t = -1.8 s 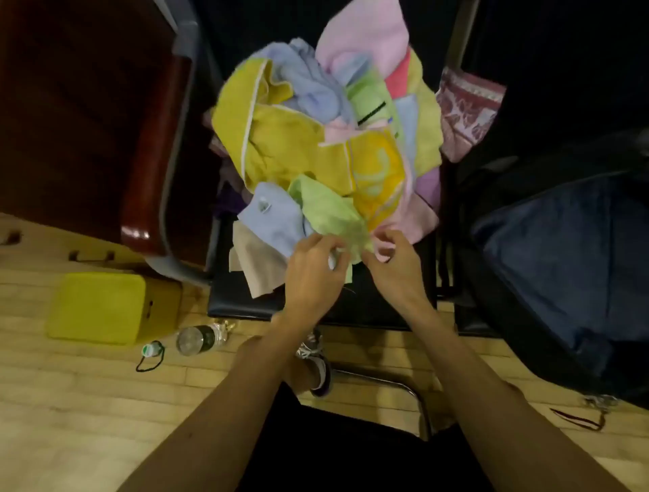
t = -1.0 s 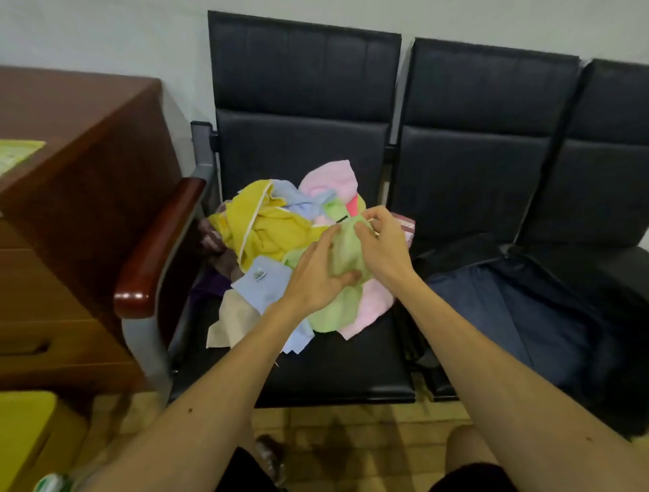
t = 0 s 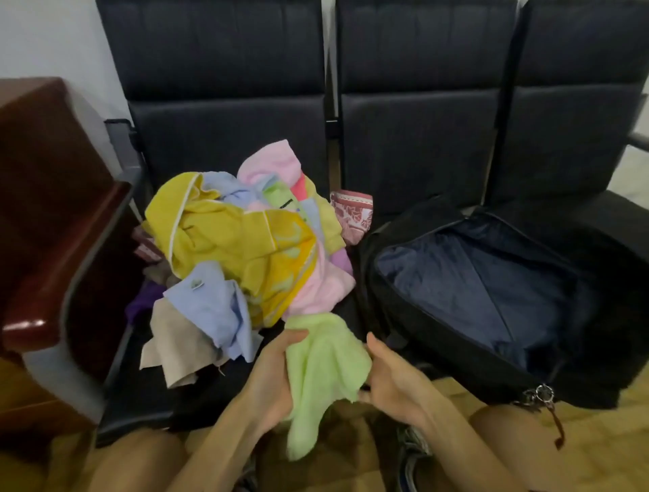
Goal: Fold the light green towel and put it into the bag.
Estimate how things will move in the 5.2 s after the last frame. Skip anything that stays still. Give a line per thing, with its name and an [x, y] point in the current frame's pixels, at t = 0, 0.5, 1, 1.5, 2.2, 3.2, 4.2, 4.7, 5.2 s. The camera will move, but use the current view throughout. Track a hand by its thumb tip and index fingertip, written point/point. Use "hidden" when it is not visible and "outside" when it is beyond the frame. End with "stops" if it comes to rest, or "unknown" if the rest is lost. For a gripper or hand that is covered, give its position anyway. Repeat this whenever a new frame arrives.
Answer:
light green towel: [322, 373] [339, 356] [360, 366] [333, 374] [354, 390] [323, 329] [324, 335] [314, 357] [299, 384]
left hand: [312, 332]/[338, 330] [317, 358]/[305, 335] [338, 401]/[355, 375] [264, 336]/[291, 324] [296, 398]/[292, 333] [236, 306]/[233, 305] [230, 318]/[246, 327] [282, 311]/[267, 305] [316, 341]/[315, 325]
right hand: [364, 330]/[335, 337] [373, 308]/[356, 314] [404, 297]/[365, 300] [397, 317]/[375, 337] [385, 348]/[380, 337] [397, 298]/[397, 289] [412, 310]/[399, 313] [392, 324]/[393, 361] [313, 416]/[307, 407]

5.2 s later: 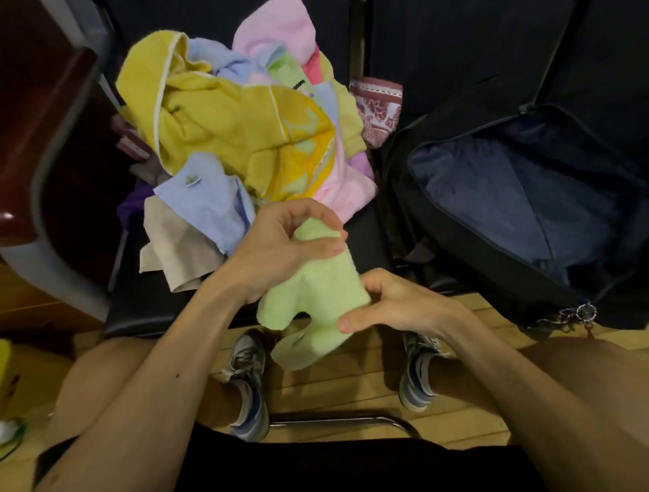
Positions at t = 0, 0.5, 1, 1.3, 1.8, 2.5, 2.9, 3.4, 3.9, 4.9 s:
light green towel: [319, 292] [341, 289] [361, 272] [367, 283] [379, 285] [391, 250] [396, 264] [405, 254] [378, 261] [386, 270]
left hand: [340, 245]/[339, 225] [287, 206]/[291, 220] [316, 215]/[351, 224] [344, 258]/[347, 248] [334, 243]/[348, 243] [333, 232]/[347, 239] [341, 223]/[351, 229] [330, 199]/[372, 216] [354, 250]/[363, 246] [344, 258]/[362, 259]
right hand: [335, 326]/[327, 317] [360, 251]/[341, 241] [381, 231]/[362, 220] [386, 252]/[376, 242] [420, 235]/[415, 241] [432, 222]/[418, 196] [422, 237]/[395, 228] [416, 244]/[399, 219] [398, 252]/[388, 233] [407, 262]/[417, 263]

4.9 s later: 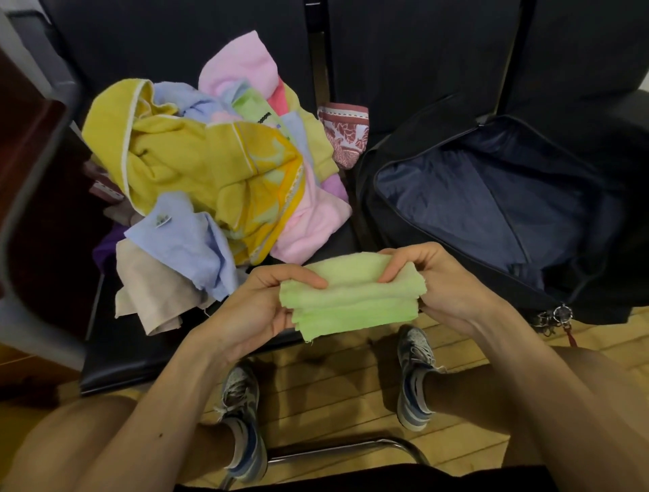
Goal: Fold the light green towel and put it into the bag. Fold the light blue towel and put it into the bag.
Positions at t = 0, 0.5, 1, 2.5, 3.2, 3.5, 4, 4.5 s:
light green towel: [353, 296] [363, 275] [364, 267] [451, 162] stops
left hand: [314, 287]/[328, 288] [304, 257]/[336, 267] [351, 270]/[346, 248] [441, 183]/[440, 158] [333, 216]/[335, 216] [247, 259]/[250, 261] [189, 240]/[193, 244] [164, 215]/[174, 223]
right hand: [376, 285]/[381, 287] [410, 241]/[384, 241] [385, 278]/[393, 271] [472, 172]/[468, 161] [361, 226]/[357, 230] [260, 273]/[257, 272] [196, 246]/[196, 251] [229, 206]/[224, 213]

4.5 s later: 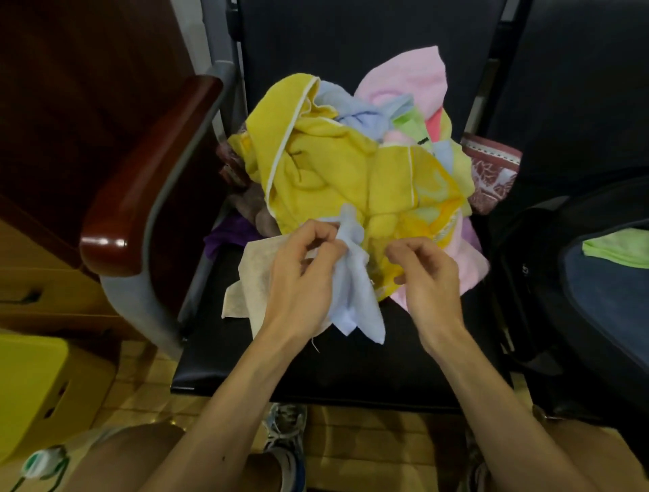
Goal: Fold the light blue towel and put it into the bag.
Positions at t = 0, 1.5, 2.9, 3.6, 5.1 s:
light blue towel: [350, 279] [573, 459] [496, 389] [499, 413] [531, 436]
left hand: [337, 243]/[342, 253] [532, 401]/[494, 394] [450, 320]/[449, 325] [518, 367]/[481, 381] [466, 285]/[475, 297]
right hand: [393, 244]/[386, 251] [559, 436]/[567, 426] [564, 350]/[554, 368] [510, 342]/[499, 356] [584, 421]/[505, 361]

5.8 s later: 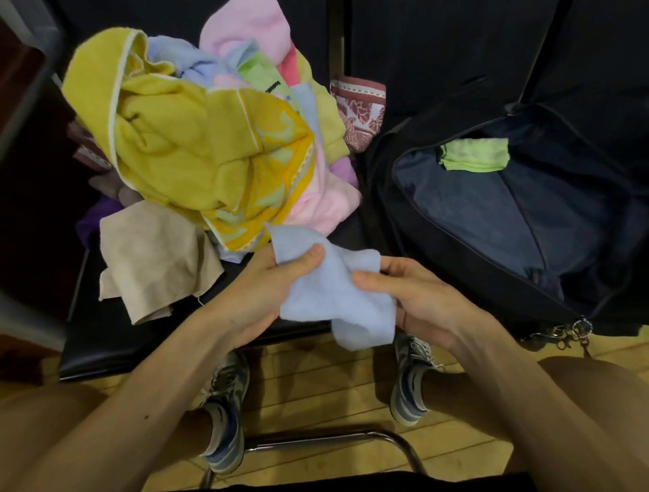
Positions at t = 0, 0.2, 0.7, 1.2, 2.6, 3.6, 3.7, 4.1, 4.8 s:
light blue towel: [335, 289] [342, 308] [347, 248] [339, 263] [329, 276] [339, 264] [341, 264] [351, 238] [353, 254]
left hand: [319, 246]/[327, 241] [317, 256]/[330, 252] [313, 269]/[321, 225] [289, 239]/[301, 225] [269, 240]/[283, 230] [312, 254]/[319, 246] [310, 252]/[318, 246] [308, 239]/[322, 217] [281, 236]/[311, 243]
right hand: [353, 272]/[336, 272] [362, 262]/[351, 250] [377, 267]/[368, 220] [383, 241]/[376, 233] [332, 265]/[321, 250] [367, 248]/[354, 239] [370, 247]/[355, 236] [401, 234]/[378, 202] [427, 205]/[398, 236]

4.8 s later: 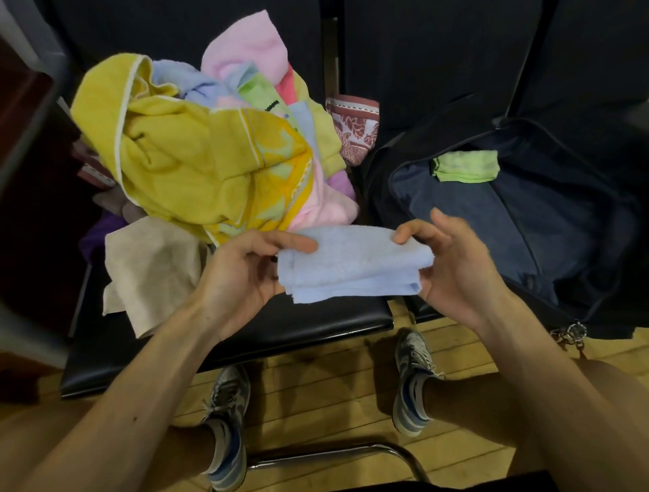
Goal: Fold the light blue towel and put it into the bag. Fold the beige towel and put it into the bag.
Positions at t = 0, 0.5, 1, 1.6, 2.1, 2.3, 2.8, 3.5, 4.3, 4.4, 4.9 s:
light blue towel: [353, 264] [324, 263] [432, 248] [469, 165] stops
beige towel: [152, 272] [152, 272] [152, 272] [152, 272] [152, 272] [152, 272] [152, 272] [161, 267] [224, 280] [239, 287] [309, 313]
left hand: [284, 248]/[314, 253] [322, 288]/[306, 236] [419, 255]/[435, 235] [451, 169]/[459, 150] [446, 183]/[460, 151] [466, 187]/[471, 163] [298, 180]/[291, 184] [191, 317]/[191, 278] [169, 212]/[177, 226] [192, 212]/[199, 227] [300, 226]/[290, 244]
right hand: [422, 216]/[396, 245] [354, 278]/[356, 270] [451, 267]/[455, 258] [489, 168]/[486, 159] [486, 172]/[483, 162] [494, 180]/[493, 169] [364, 231]/[356, 225] [210, 291]/[216, 277] [285, 250]/[269, 257] [301, 254]/[288, 258] [354, 246]/[332, 262]

